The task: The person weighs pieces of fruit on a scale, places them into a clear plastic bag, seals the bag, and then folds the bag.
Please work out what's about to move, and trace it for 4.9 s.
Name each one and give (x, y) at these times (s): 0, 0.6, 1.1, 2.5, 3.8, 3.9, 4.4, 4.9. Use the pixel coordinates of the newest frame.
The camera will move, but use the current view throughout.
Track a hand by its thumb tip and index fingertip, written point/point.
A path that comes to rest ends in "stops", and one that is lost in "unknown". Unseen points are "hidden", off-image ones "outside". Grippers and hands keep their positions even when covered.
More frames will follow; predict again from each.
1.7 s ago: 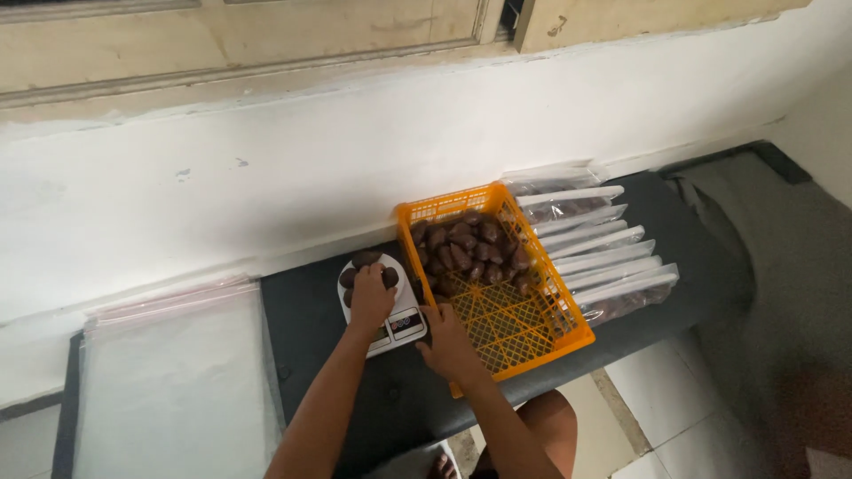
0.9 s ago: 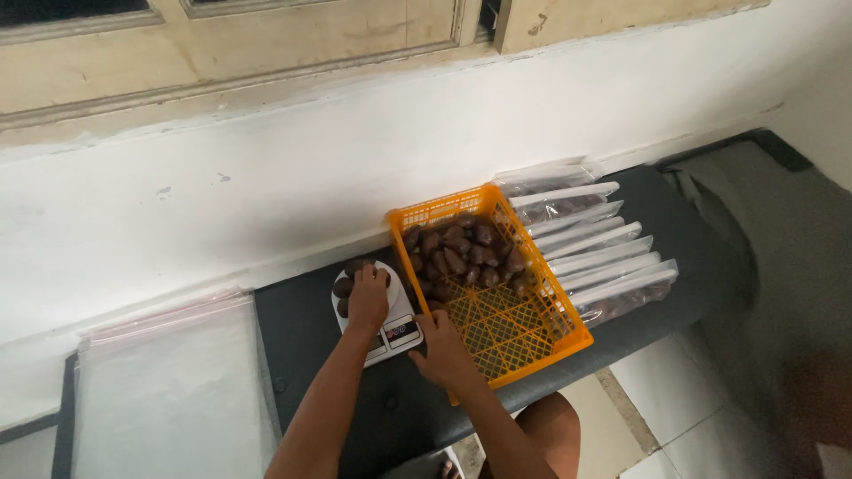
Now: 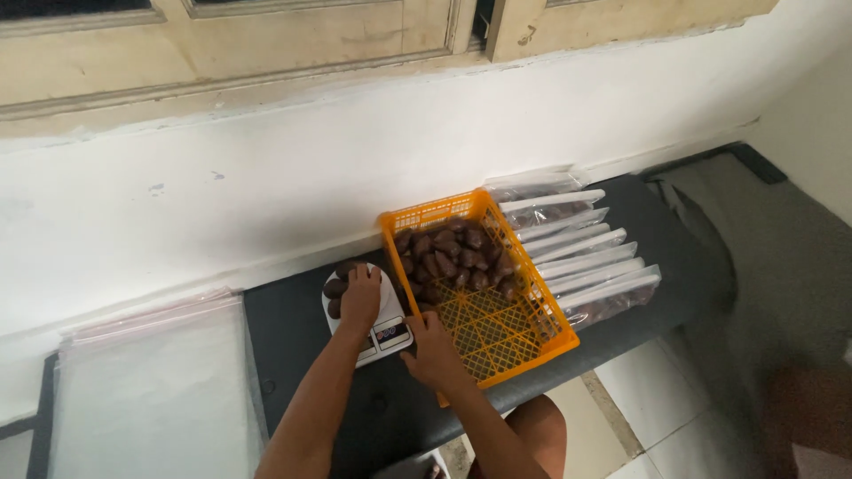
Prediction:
left hand: (370, 291)/(374, 277) (369, 286)/(372, 272) (379, 303)/(381, 292) (325, 405)/(319, 385) (331, 415)/(318, 393) (331, 416)/(321, 395) (332, 415)/(320, 394) (265, 395)/(252, 385)

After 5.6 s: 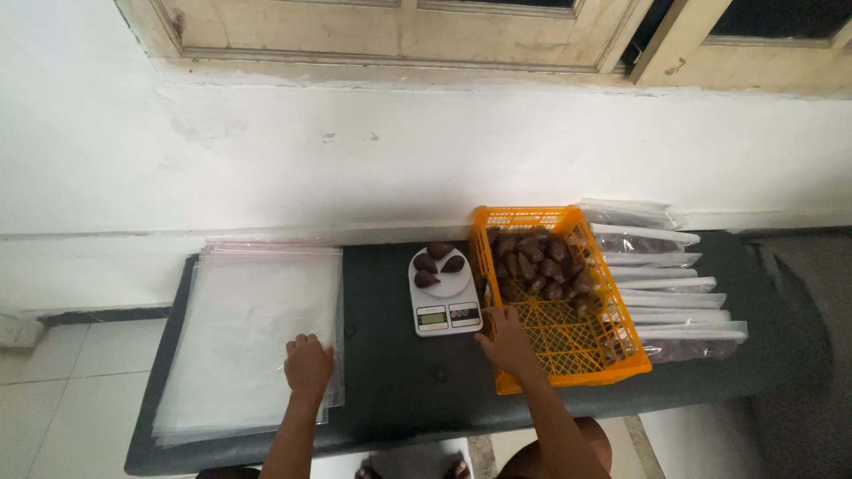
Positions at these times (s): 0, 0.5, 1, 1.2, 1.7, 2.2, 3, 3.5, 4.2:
brown teardrop-shaped fruit: hidden hidden hidden hidden hidden (514, 297) (488, 290) (460, 281) (464, 277)
left hand: (331, 348)/(314, 345) (325, 345)/(317, 349) (322, 345)/(315, 351) (319, 350)/(314, 358) (329, 356)/(316, 348) (387, 328)/(378, 311) (480, 295)/(477, 282) (462, 282)/(460, 273) (471, 289)/(470, 288)
right hand: (476, 336)/(484, 311) (476, 336)/(484, 311) (491, 308)/(503, 292) (516, 294)/(531, 284) (510, 303)/(517, 297) (513, 307)/(521, 295) (489, 297)/(490, 282) (491, 286)/(487, 280) (494, 284)/(488, 280)

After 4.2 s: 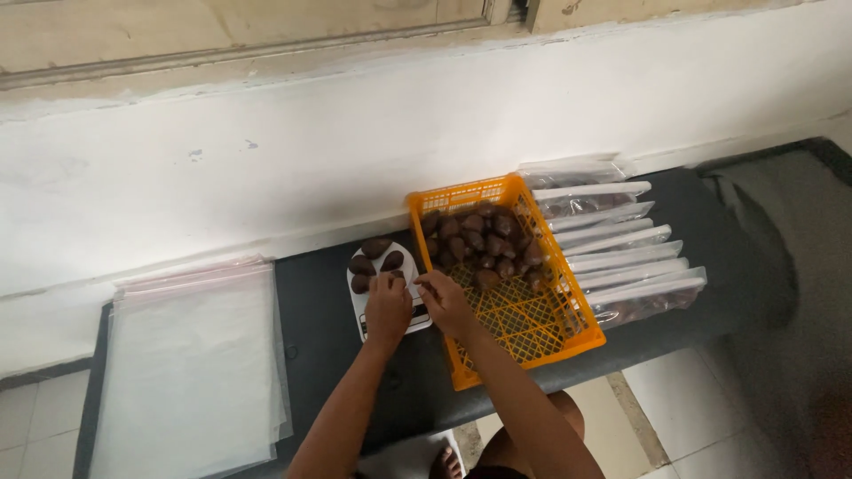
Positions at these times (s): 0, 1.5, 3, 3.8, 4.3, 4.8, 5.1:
clear plastic zip bag: hidden (178, 380) outside (215, 358) (243, 360) stops
left hand: (405, 289)/(403, 288) (229, 377)/(232, 384) (268, 460)/(263, 443) (150, 459)/(140, 438) (231, 466)/(230, 458) (223, 470)/(221, 460) (225, 474)/(223, 461)
right hand: (418, 284)/(412, 280) (397, 300)/(397, 290) (302, 392)/(306, 394) (339, 340)/(336, 349) (344, 395)/(350, 369) (335, 412)/(333, 387) (331, 407)/(332, 387)

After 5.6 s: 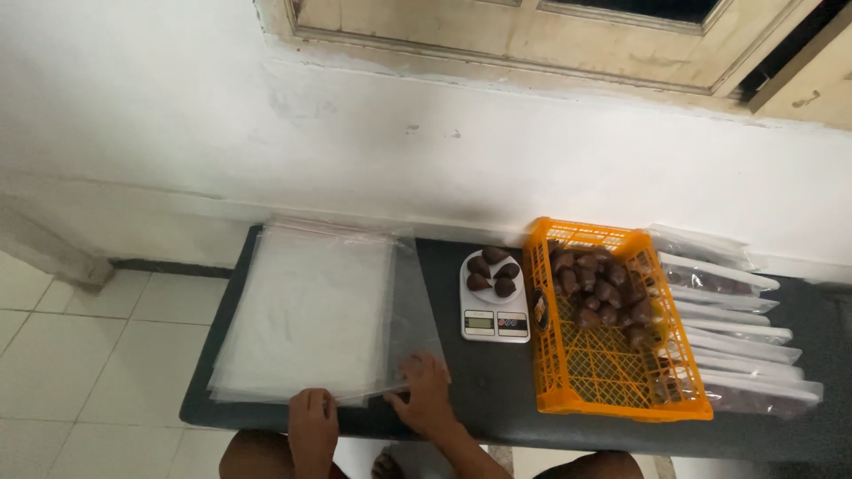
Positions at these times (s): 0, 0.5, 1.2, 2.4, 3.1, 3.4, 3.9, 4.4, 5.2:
left hand: (331, 397)/(330, 402) (332, 394)/(329, 397) (287, 395)/(283, 396) (324, 383)/(330, 382) (306, 373)/(307, 367) (301, 372)/(301, 364) (312, 386)/(307, 378) (328, 384)/(325, 391) (315, 368)/(307, 359)
right hand: (386, 397)/(399, 367) (372, 383)/(368, 373) (417, 361)/(419, 343) (425, 344)/(420, 348) (435, 347)/(443, 351) (450, 336)/(453, 329) (448, 342)/(449, 335) (449, 338)/(447, 343) (454, 337)/(453, 329)

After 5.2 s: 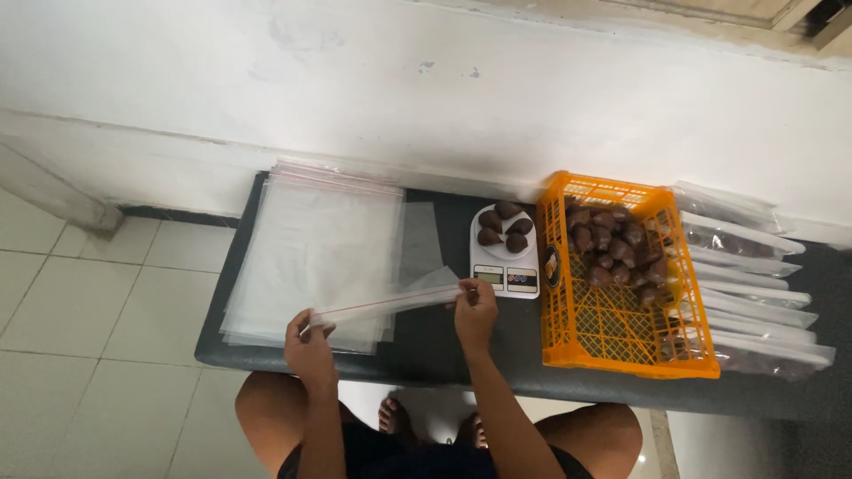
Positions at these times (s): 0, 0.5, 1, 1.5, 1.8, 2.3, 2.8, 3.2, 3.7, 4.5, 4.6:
clear plastic zip bag: (379, 266) (380, 267) (381, 263) (387, 273) (388, 281) (382, 275) (385, 269) (384, 270) (390, 269) stops
left hand: (318, 320)/(309, 311) (313, 325)/(312, 321) (327, 332)/(325, 319) (331, 335)/(331, 341) (336, 332)/(335, 344) (315, 324)/(316, 321) (325, 325)/(321, 314) (324, 325)/(320, 318) (334, 337)/(328, 323) (342, 334)/(334, 322) (341, 331)/(334, 319)
right hand: (459, 293)/(458, 286) (459, 303)/(454, 294) (465, 304)/(464, 293) (457, 309)/(461, 297) (454, 302)/(451, 306) (451, 303)/(449, 296) (464, 303)/(462, 287) (459, 301)/(458, 293) (462, 324)/(461, 312) (465, 322)/(464, 312) (466, 319)/(470, 311)

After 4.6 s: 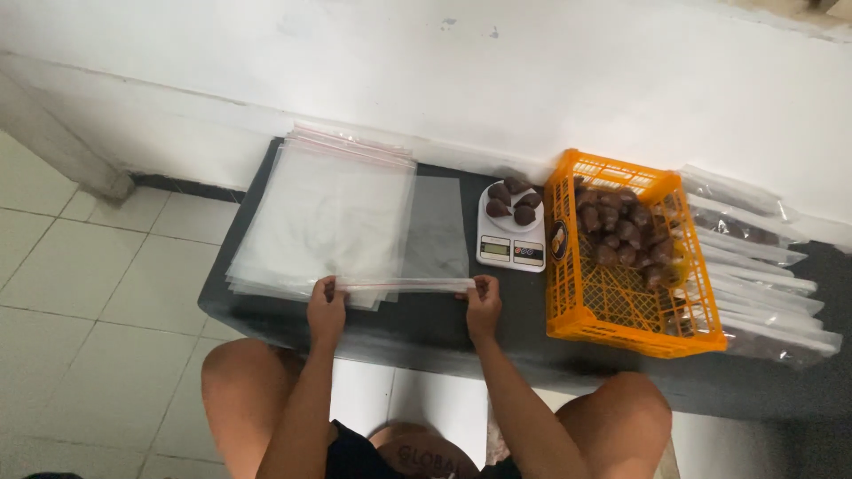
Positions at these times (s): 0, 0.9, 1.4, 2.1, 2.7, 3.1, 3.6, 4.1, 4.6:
clear plastic zip bag: (402, 236) (393, 218) (390, 223) (390, 221) (392, 216) (395, 235) (394, 249) (419, 236) (424, 234)
left hand: (345, 290)/(338, 279) (327, 258)/(327, 252) (317, 259)/(310, 243) (312, 265)/(312, 249) (326, 264)/(320, 257) (330, 269)/(325, 263) (327, 265)/(326, 269) (356, 272)/(355, 261) (365, 273)/(366, 262)
right hand: (470, 286)/(475, 278) (459, 267)/(461, 261) (448, 274)/(458, 262) (454, 272)/(456, 263) (462, 267)/(466, 262) (459, 266)/(463, 260) (463, 269)/(462, 268) (500, 272)/(494, 260) (501, 273)/(498, 260)

